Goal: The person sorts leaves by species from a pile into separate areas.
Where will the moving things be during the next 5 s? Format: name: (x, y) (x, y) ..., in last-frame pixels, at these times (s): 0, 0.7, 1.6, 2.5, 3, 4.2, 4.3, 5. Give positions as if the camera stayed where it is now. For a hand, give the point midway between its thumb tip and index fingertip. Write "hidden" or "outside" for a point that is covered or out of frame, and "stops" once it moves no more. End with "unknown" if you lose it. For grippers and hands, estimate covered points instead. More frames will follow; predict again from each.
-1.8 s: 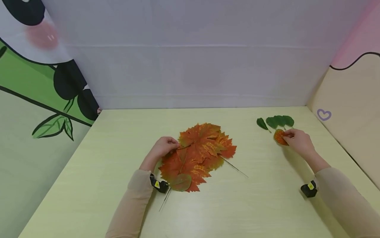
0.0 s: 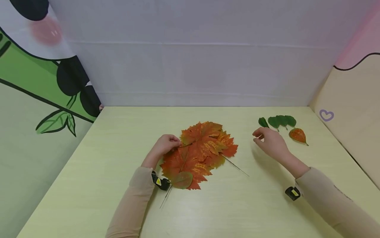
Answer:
small orange oval leaf: (182, 180) (182, 180) (182, 180) (181, 182) (182, 180) (211, 160) (214, 158) (248, 141)
right hand: (248, 137) (214, 154) (184, 181) (182, 184) (182, 182) (199, 160) (204, 156) (239, 135)

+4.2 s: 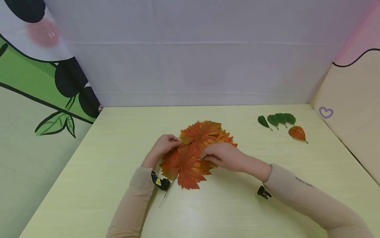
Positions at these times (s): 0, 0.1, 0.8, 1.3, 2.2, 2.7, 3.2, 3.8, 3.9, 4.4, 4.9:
small orange oval leaf: (210, 159) (214, 157) (248, 140) (266, 137) (285, 137) (286, 138) (286, 137) (287, 135) stops
right hand: (199, 160) (203, 155) (238, 134) (258, 130) (277, 128) (277, 127) (276, 127) (256, 127) (252, 128) (233, 133) (225, 139)

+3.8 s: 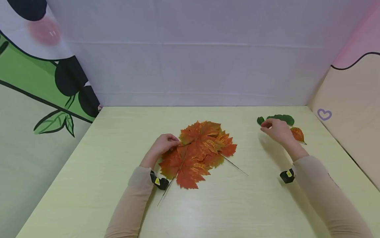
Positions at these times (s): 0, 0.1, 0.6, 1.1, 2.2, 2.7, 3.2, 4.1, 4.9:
large orange maple leaf: (201, 138) (201, 138) (201, 138) (201, 138) (206, 134) (208, 133) (204, 133) (184, 122) (153, 120)
left hand: (174, 142) (174, 142) (174, 142) (174, 140) (188, 130) (191, 132) (188, 132) (168, 121) (137, 120)
right hand: (255, 128) (252, 129) (232, 134) (225, 139) (221, 143) (221, 144) (223, 143) stops

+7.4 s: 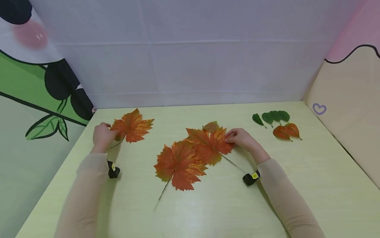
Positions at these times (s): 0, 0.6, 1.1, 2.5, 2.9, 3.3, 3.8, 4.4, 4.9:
large orange maple leaf: (179, 165) (179, 165) (179, 165) (176, 165) (170, 158) (169, 139) (170, 126) (168, 122) (171, 125)
left hand: (110, 129) (132, 137) (153, 157) (155, 160) (153, 151) (153, 137) (153, 127) (154, 123) (154, 126)

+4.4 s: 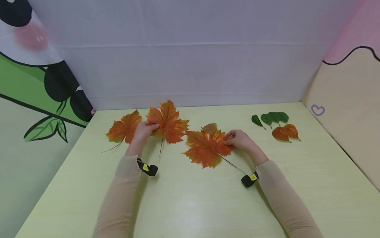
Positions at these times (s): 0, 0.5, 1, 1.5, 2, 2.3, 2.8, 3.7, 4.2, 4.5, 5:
small orange oval leaf: (210, 128) (210, 128) (210, 128) (210, 128) hidden hidden hidden (232, 123) (247, 126) (255, 128) (268, 134)
left hand: (153, 124) (153, 128) (155, 130) (155, 131) (155, 131) (155, 132) (155, 132) (155, 130) stops
right hand: (219, 140) (219, 141) (222, 134) (203, 125) (197, 130) (197, 128) (199, 128) (229, 120) (244, 124) (253, 127) (265, 133)

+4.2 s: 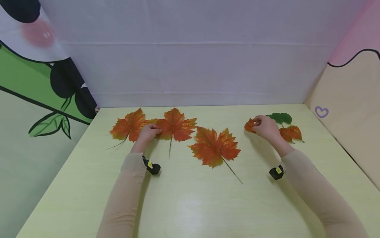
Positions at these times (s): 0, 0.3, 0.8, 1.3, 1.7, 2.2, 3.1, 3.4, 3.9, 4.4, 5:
small orange oval leaf: (251, 126) (259, 128) (271, 135) stops
large orange maple leaf: (214, 146) (214, 146) (214, 146) (214, 146) (214, 146) (214, 146) (216, 143) (219, 142) (221, 130) (223, 119) (218, 121)
right hand: (247, 124) (257, 128) (268, 133) (271, 135) (260, 130) (231, 136) (222, 138) (226, 133) (227, 126) (229, 119) (227, 124)

